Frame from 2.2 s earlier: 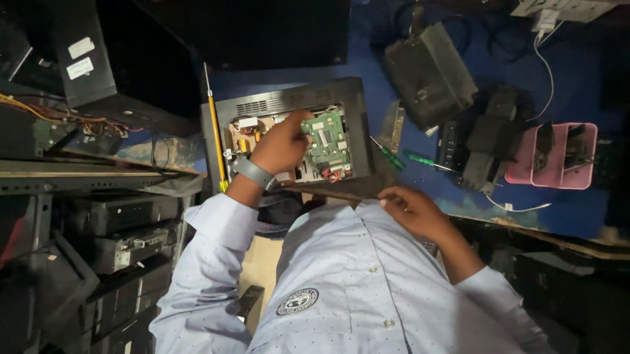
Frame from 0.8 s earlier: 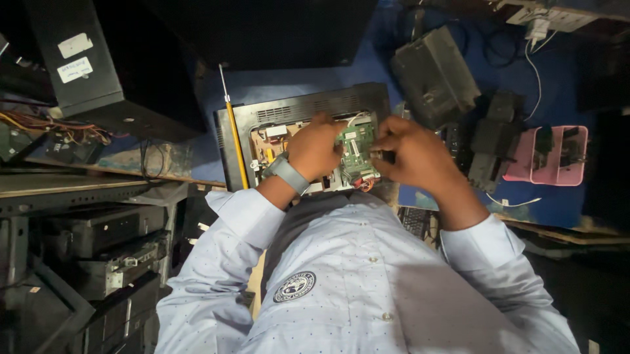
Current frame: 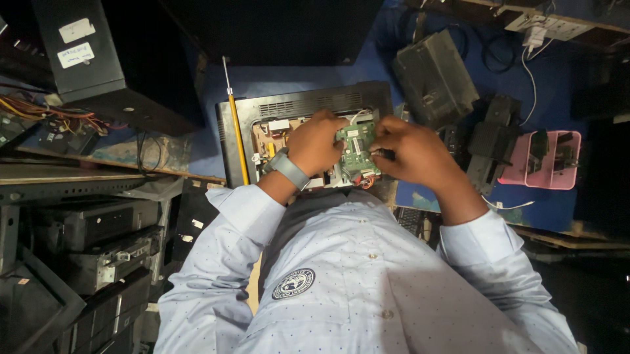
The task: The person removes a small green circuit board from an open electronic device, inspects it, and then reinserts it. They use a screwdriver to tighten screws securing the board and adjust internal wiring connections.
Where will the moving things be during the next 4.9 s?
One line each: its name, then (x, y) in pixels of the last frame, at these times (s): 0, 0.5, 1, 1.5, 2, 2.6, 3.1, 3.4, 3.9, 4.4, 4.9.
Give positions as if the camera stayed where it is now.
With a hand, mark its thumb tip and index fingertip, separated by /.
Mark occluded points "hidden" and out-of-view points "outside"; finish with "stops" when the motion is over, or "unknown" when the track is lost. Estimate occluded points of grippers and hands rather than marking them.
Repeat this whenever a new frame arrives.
large green-handled screwdriver: (412, 156) (412, 156) (412, 156) (412, 156) (412, 156) (412, 156) (412, 156) (412, 156) (412, 156) (404, 159) (399, 159)
left hand: (343, 145)/(349, 127) (343, 145)/(349, 127) (339, 146)/(341, 124) (342, 145)/(343, 117) (342, 141)/(351, 119) (350, 110)/(357, 95) (341, 108)/(339, 86) (326, 135)/(328, 123) (333, 163)/(334, 149) (393, 214)/(394, 205) (329, 218)/(327, 211)
right hand: (377, 162)/(373, 150) (375, 163)/(371, 151) (376, 164)/(375, 153) (375, 164)/(376, 156) (376, 164)/(376, 157) (376, 164)/(377, 158) (376, 163)/(377, 155) (375, 161)/(376, 151) (467, 151)/(467, 146) (408, 183)/(415, 168) (397, 175)/(406, 160)

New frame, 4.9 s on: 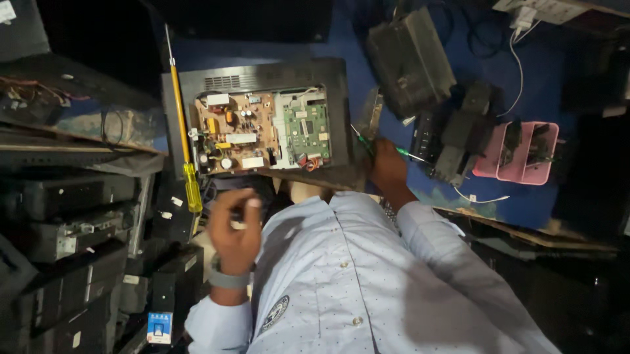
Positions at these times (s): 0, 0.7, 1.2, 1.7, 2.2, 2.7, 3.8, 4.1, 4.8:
large green-handled screwdriver: (364, 141) (423, 194) (445, 229) (440, 200) (387, 212) (382, 217) (367, 205) (356, 198) (340, 170)
small metal screw: hidden hidden hidden hidden hidden (317, 194) (302, 176) (297, 168) (291, 155)
left hand: (257, 200)/(253, 192) (373, 186)/(374, 181) (403, 164)/(401, 162) (392, 186)/(398, 179) (296, 192)/(303, 182) (308, 196)/(316, 185) (301, 181)/(310, 168) (293, 180)/(306, 165) (288, 196)/(296, 189)
right hand: (364, 158)/(374, 143) (430, 211)/(429, 202) (451, 246)/(450, 238) (450, 224)/(443, 216) (393, 224)/(398, 211) (386, 230)/(391, 215) (371, 218)/(373, 204) (360, 214)/(363, 197) (371, 195)/(364, 165)

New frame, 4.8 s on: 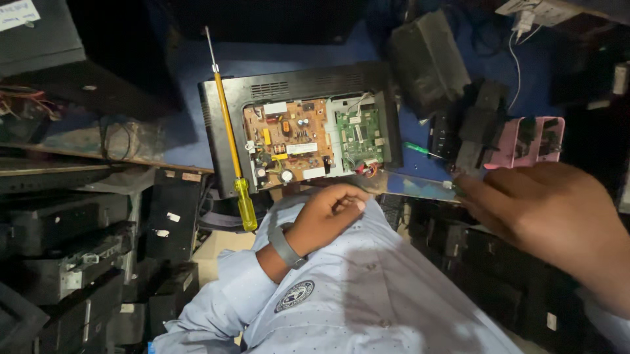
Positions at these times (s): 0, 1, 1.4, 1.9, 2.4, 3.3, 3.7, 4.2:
large green-handled screwdriver: (445, 184) (418, 163) (413, 165) (410, 164) (398, 154) (411, 153) (416, 148) (435, 147)
left hand: (362, 208)/(367, 201) (359, 209)/(364, 201) (358, 208)/(363, 201) (364, 204)/(367, 194) (382, 170)/(388, 149) (401, 159)/(400, 150) (394, 151)/(400, 147) (411, 166)/(419, 142)
right hand: (477, 206)/(467, 178) (478, 173)/(437, 154) (470, 171)/(424, 154) (461, 173)/(440, 159) (433, 165)/(419, 153) (424, 164)/(436, 155) (423, 169)/(415, 143) (430, 166)/(450, 131)

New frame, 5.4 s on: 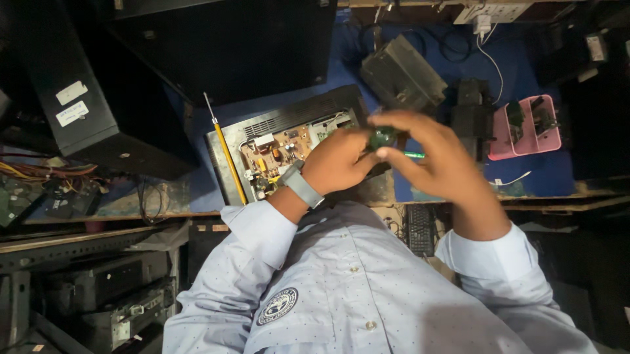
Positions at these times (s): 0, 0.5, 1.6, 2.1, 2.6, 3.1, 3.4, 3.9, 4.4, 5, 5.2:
large green-handled screwdriver: (380, 139) (395, 141) (393, 145) (401, 147) (391, 141) (399, 137) (393, 152) (407, 130) (385, 144) (395, 145) (390, 155)
left hand: (386, 157)/(379, 150) (387, 162)/(387, 151) (390, 163)/(386, 153) (381, 163)/(386, 155) (390, 158)/(388, 141) (393, 162)/(396, 144) (406, 170)/(404, 158) (411, 159)/(413, 128) (393, 168)/(399, 150) (411, 164)/(412, 149) (405, 172)/(418, 142)
right hand: (382, 155)/(382, 120) (372, 151)/(407, 129) (385, 160)/(389, 128) (371, 155)/(404, 136) (370, 151)/(406, 133) (395, 148)/(405, 125) (370, 156)/(407, 141) (380, 133)/(410, 114) (379, 155)/(378, 122) (368, 150)/(407, 132) (390, 159)/(391, 134)

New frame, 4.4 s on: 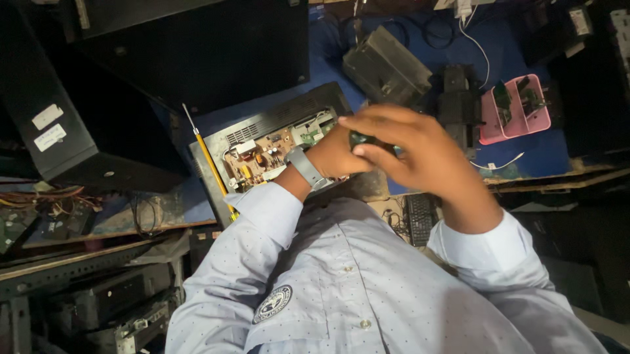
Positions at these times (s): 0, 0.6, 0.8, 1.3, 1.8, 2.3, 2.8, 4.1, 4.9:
large green-handled screwdriver: (365, 142) (377, 141) (371, 152) (375, 137) (370, 128) (371, 154) (365, 146) (360, 144) (351, 141)
left hand: (378, 164)/(383, 145) (396, 158)/(396, 143) (390, 167)/(400, 136) (388, 165)/(386, 142) (377, 158)/(376, 120) (385, 168)/(391, 153) (386, 161)/(381, 146) (381, 149)/(366, 130) (371, 149)/(367, 134)
right hand: (356, 154)/(351, 121) (347, 149)/(385, 127) (367, 158)/(365, 132) (345, 142)/(379, 125) (353, 137)/(375, 118) (360, 165)/(355, 137) (340, 158)/(363, 133) (346, 163)/(363, 135) (354, 149)/(346, 128)

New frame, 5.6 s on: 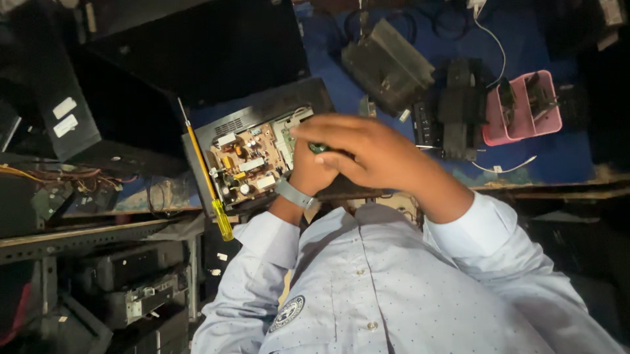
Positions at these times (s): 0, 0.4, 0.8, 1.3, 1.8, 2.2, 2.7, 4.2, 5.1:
large green-handled screwdriver: (319, 148) (317, 143) (325, 135) (449, 170) (483, 238) (501, 250) (476, 217) (395, 219) (367, 208)
small metal screw: hidden hidden hidden hidden hidden hidden hidden (340, 199) (328, 181)
left hand: (349, 147)/(339, 141) (345, 153)/(344, 142) (352, 149)/(349, 135) (408, 189)/(408, 171) (413, 164)/(416, 157) (416, 161)/(418, 159) (414, 173)/(415, 173) (336, 202)/(341, 194) (305, 209)/(314, 194)
right hand: (318, 164)/(304, 135) (306, 157)/(307, 129) (308, 143)/(320, 118) (472, 183)/(488, 169) (508, 256)/(507, 254) (525, 273)/(526, 270) (485, 242)/(480, 222) (408, 229)/(401, 222) (377, 216)/(372, 213)

